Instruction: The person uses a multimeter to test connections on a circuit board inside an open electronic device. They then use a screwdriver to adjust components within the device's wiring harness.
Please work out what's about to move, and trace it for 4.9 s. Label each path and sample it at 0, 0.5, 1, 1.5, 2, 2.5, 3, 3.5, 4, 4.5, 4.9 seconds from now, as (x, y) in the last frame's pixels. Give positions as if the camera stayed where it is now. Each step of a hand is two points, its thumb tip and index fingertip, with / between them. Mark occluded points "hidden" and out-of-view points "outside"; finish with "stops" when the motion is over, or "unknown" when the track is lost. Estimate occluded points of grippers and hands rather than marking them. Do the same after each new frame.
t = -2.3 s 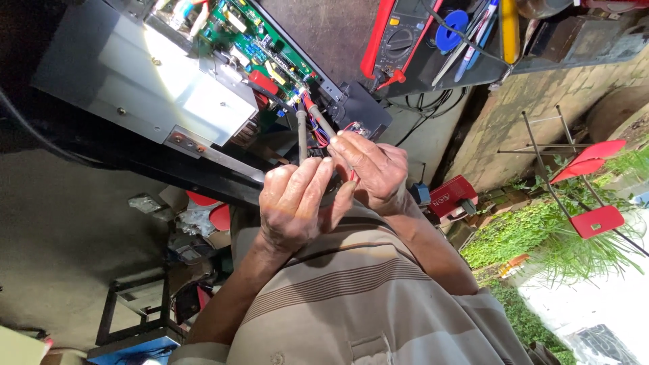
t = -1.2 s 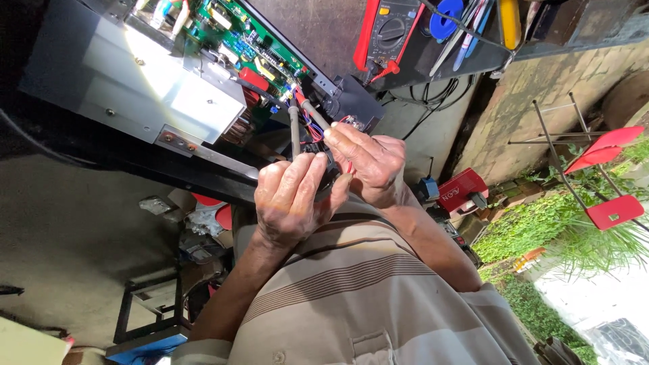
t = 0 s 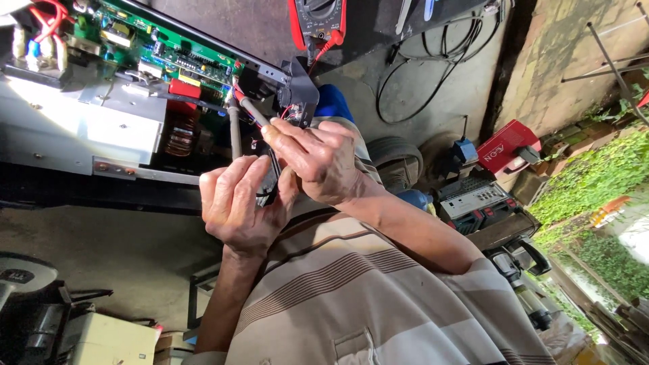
yellow-green screwdriver: hidden hidden hidden hidden (314, 108) (237, 114) (224, 113) (222, 113) (199, 116) (188, 113) (190, 114)
gray probe with black wire: (235, 132) (232, 131) (234, 131) (224, 135) (221, 136) (219, 137) (221, 137) (221, 138) (214, 138) stops
gray probe with red wire: (255, 114) (250, 114) (249, 113) (247, 127) (242, 126) (233, 121) (229, 120) (230, 119) hidden hidden hidden
left hand: (290, 163)/(267, 158) (279, 161)/(270, 158) (277, 164)/(272, 158) (271, 164)/(262, 160) (269, 164)/(260, 160) (268, 167)/(260, 160) (269, 168)/(260, 158) (270, 169)/(260, 160) (262, 172)/(253, 162) stops
right hand: (283, 156)/(264, 128) (276, 149)/(255, 126) (266, 150)/(257, 125) (348, 117)/(341, 87) (328, 108)/(354, 78) (239, 128)/(247, 114) (229, 127)/(236, 118) (229, 127)/(234, 118) (199, 144)/(204, 116) (190, 153)/(200, 113) (192, 157)/(208, 115)

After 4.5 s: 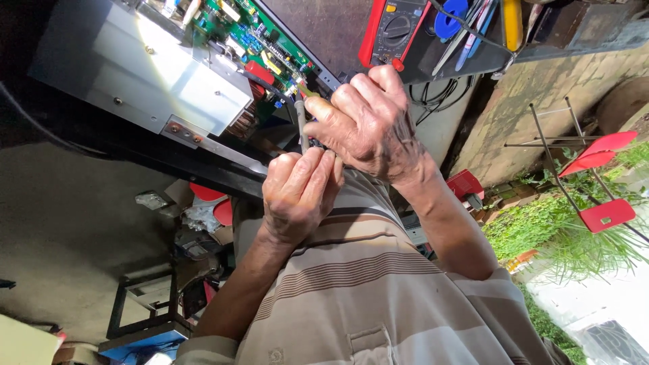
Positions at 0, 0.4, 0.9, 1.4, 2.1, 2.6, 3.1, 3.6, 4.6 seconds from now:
right hand: (303, 129)/(309, 96) (303, 133)/(314, 100) (327, 102)/(314, 102) (327, 104)/(311, 99) (318, 104)/(311, 102) (300, 131)/(317, 100) (313, 105)/(316, 107) (317, 109)/(314, 107) (307, 107)/(312, 106)

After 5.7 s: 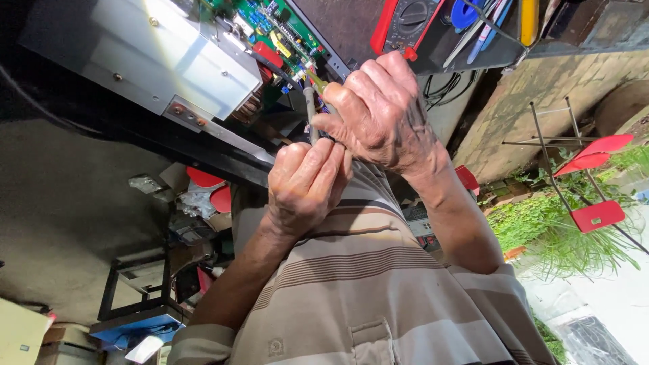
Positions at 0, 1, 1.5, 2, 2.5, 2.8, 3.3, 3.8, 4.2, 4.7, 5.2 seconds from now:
yellow-green screwdriver: (319, 84) (319, 89) (317, 86) (319, 84) (321, 85) (441, 88) (466, 45) (444, 57) (433, 49) stops
gray probe with black wire: (311, 112) (310, 114) (311, 114) (312, 113) (314, 114) (316, 113) (327, 114) (332, 114) (328, 114) stops
gray probe with red wire: hidden hidden hidden hidden hidden (337, 108) (349, 111) (352, 111) (348, 110) (339, 101) (340, 96)
left hand: (348, 154)/(340, 148) (347, 152)/(339, 148) (346, 151)/(340, 149) (349, 153)/(342, 147) (351, 152)/(342, 149) (352, 150)/(345, 145) (356, 152)/(350, 146) (357, 150)/(349, 146) (353, 151)/(351, 145) (352, 152)/(346, 144) (329, 178)/(342, 143)
right hand: (312, 123)/(333, 92) (325, 98)/(332, 96) (327, 98)/(327, 98) (334, 93)/(332, 98) (323, 96)/(335, 96) (457, 112)/(463, 106) (451, 73)/(460, 66) (427, 81)/(430, 89) (427, 72)/(432, 71) (344, 125)/(341, 112) (342, 111)/(342, 102)

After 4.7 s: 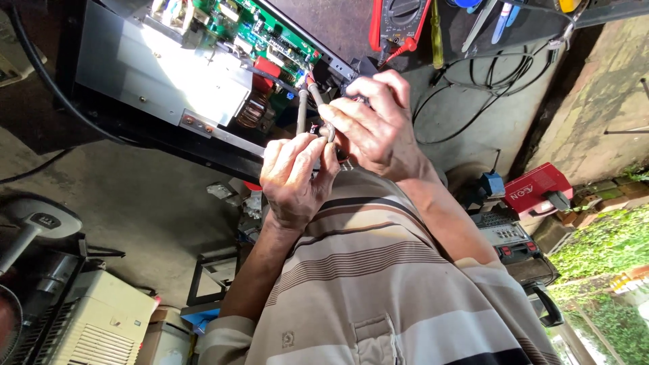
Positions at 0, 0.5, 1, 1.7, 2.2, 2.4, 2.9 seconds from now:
gray probe with black wire: (302, 112) (297, 110) (298, 101) (295, 101) stops
gray probe with red wire: (317, 99) (316, 95) (310, 91) (304, 87) stops
left hand: (332, 145)/(326, 138) (305, 170)/(317, 138) (308, 132)/(304, 111) (306, 131)/(298, 114) stops
right hand: (325, 121)/(321, 109) (319, 108)/(320, 99) (313, 109)/(317, 96) (311, 93)/(312, 87) (313, 103)/(314, 94) (316, 103)/(317, 92) (313, 106)/(309, 94)

